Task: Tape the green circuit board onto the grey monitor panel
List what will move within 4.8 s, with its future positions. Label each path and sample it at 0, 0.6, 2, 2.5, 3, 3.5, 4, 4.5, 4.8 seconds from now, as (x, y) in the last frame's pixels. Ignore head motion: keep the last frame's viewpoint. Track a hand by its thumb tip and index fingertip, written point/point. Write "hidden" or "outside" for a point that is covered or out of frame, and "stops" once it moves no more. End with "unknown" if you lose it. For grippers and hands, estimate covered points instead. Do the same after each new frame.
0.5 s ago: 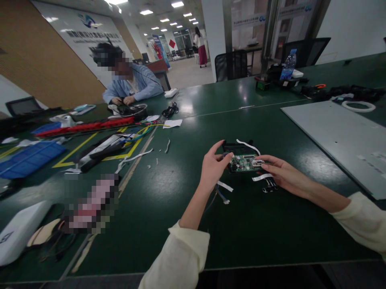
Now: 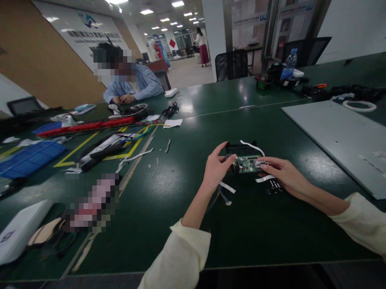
green circuit board in black bracket: (247, 164) (247, 164) (244, 169) (243, 162) (246, 153) (261, 156) (260, 171) (261, 172) (259, 169)
grey monitor panel: (346, 140) (346, 140) (357, 143) (340, 152) (309, 171) (264, 185) (259, 181) stops
straight white tape strip: (227, 187) (224, 187) (203, 177) (200, 173) (198, 171) (207, 172) (214, 172) (216, 176) (216, 176)
wavy white tape strip: (265, 178) (263, 181) (259, 180) (259, 173) (264, 166) (277, 168) (271, 185) stops
left hand: (236, 156)/(227, 143) (235, 157)/(227, 142) (249, 180)/(243, 164) (246, 173)/(240, 154) (249, 167)/(241, 145) (265, 168)/(255, 146) (264, 184)/(256, 165) (261, 163)/(260, 157) (256, 155)/(258, 152)
right hand: (263, 168)/(257, 161) (262, 172)/(254, 164) (312, 139)/(322, 138) (299, 157)/(301, 145) (285, 201)/(272, 176) (285, 217)/(265, 205) (299, 168)/(288, 156) (290, 152)/(281, 150) (268, 149)/(262, 146)

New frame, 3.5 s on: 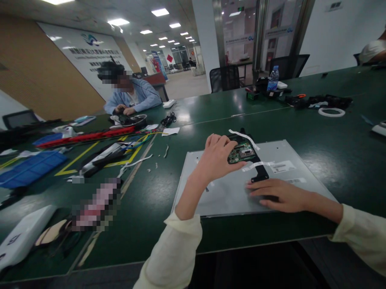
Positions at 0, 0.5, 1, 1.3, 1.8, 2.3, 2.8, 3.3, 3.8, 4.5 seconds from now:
green circuit board in black bracket: (240, 153) (245, 168) (245, 168) (245, 167) (244, 167) (245, 167) (245, 167) (246, 164) (241, 163) (241, 163)
straight white tape strip: (201, 170) (208, 171) (210, 174) stops
wavy white tape strip: (258, 165) (258, 182) (258, 182) (257, 182) (257, 182) (257, 182) (257, 182) (257, 182) (256, 182) (262, 180)
left hand: (246, 164)/(239, 147) (249, 179)/(243, 164) (246, 162)/(246, 157) (243, 156)/(246, 154) (239, 159)/(243, 158) (239, 161)/(244, 151) (239, 161)/(243, 150) (244, 158)/(249, 154) (250, 168)/(251, 170) (259, 178)/(255, 186)
right hand: (265, 204)/(250, 196) (280, 166)/(272, 156) (270, 152)/(265, 151) (253, 150)/(249, 148) (256, 165)/(248, 147) (259, 172)/(249, 150) (257, 163)/(261, 171) (264, 178)/(264, 182) (264, 181)/(265, 182) (267, 180)/(265, 181)

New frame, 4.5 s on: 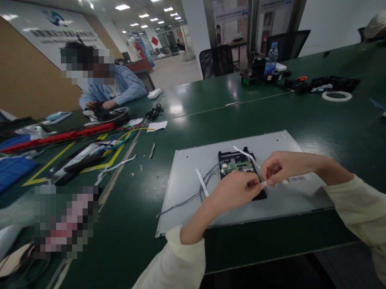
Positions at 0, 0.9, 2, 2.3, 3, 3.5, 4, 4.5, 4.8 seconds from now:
left hand: (262, 185)/(256, 194) (251, 187)/(252, 196) (253, 186)/(254, 195) (253, 186)/(254, 195) (253, 184)/(250, 188) (253, 184)/(248, 186) (249, 185)/(244, 189) (242, 190)/(239, 196) (198, 158)/(196, 164)
right hand: (271, 187)/(268, 186) (268, 183)/(270, 187) (268, 184)/(271, 186) (269, 183)/(271, 186) (268, 182)/(271, 187) (267, 184)/(277, 185) (274, 183)/(283, 183) (274, 181)/(283, 182) (265, 179)/(275, 180)

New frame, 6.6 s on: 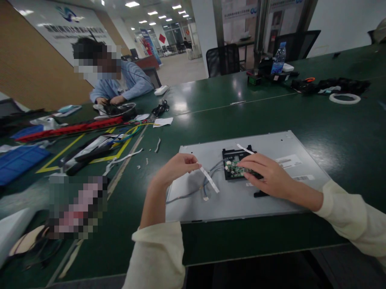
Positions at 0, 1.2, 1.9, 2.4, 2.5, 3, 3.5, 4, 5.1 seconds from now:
green circuit board in black bracket: (240, 167) (240, 167) (240, 167) (240, 167) (240, 167) (256, 148) (288, 134) (322, 130) (335, 127)
grey monitor panel: (245, 177) (245, 177) (245, 177) (245, 177) (245, 177) (271, 158) (303, 144) (329, 140) (336, 138)
straight white tape strip: (209, 179) (209, 180) (211, 182) (208, 180) (208, 179) (224, 147) (259, 124) (292, 116) (301, 115)
wavy white tape strip: (250, 185) (250, 185) (250, 185) (250, 185) (250, 185) (271, 162) (295, 146) hidden (355, 129)
left hand: (204, 166)/(199, 171) (200, 171)/(197, 174) (205, 175)/(202, 178) (194, 168)/(193, 171) (191, 166)/(191, 168) (196, 161)/(196, 164) (204, 164)/(201, 158) stops
right hand: (247, 177)/(237, 168) (229, 228)/(215, 196) (229, 226)/(216, 197) (230, 225)/(216, 209) (230, 222)/(216, 207) (232, 178)/(224, 165) (254, 141)/(253, 132) (280, 128)/(282, 121) (291, 126)/(300, 121)

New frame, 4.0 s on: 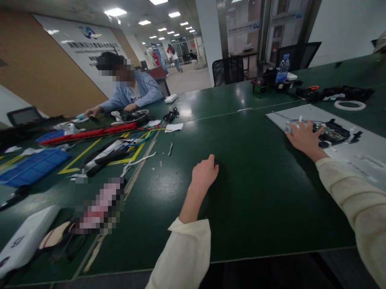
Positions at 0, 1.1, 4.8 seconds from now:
green circuit board in black bracket: (330, 133) (343, 131) hidden
grey monitor panel: (338, 143) (344, 140) (346, 141)
straight white tape strip: (300, 120) (309, 119) hidden
right hand: (288, 131)/(290, 126) (299, 130)/(308, 125) unknown

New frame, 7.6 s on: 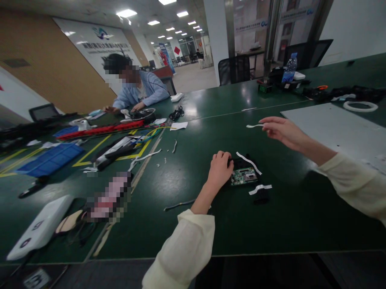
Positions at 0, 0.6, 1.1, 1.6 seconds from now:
green circuit board in black bracket: (244, 176) (244, 167) (247, 167) (243, 177)
straight white tape strip: (255, 126) (213, 186) (204, 183) (211, 185)
right hand: (265, 126)/(261, 122) (220, 181)/(218, 169) (219, 179)/(212, 179) (230, 171)/(222, 157)

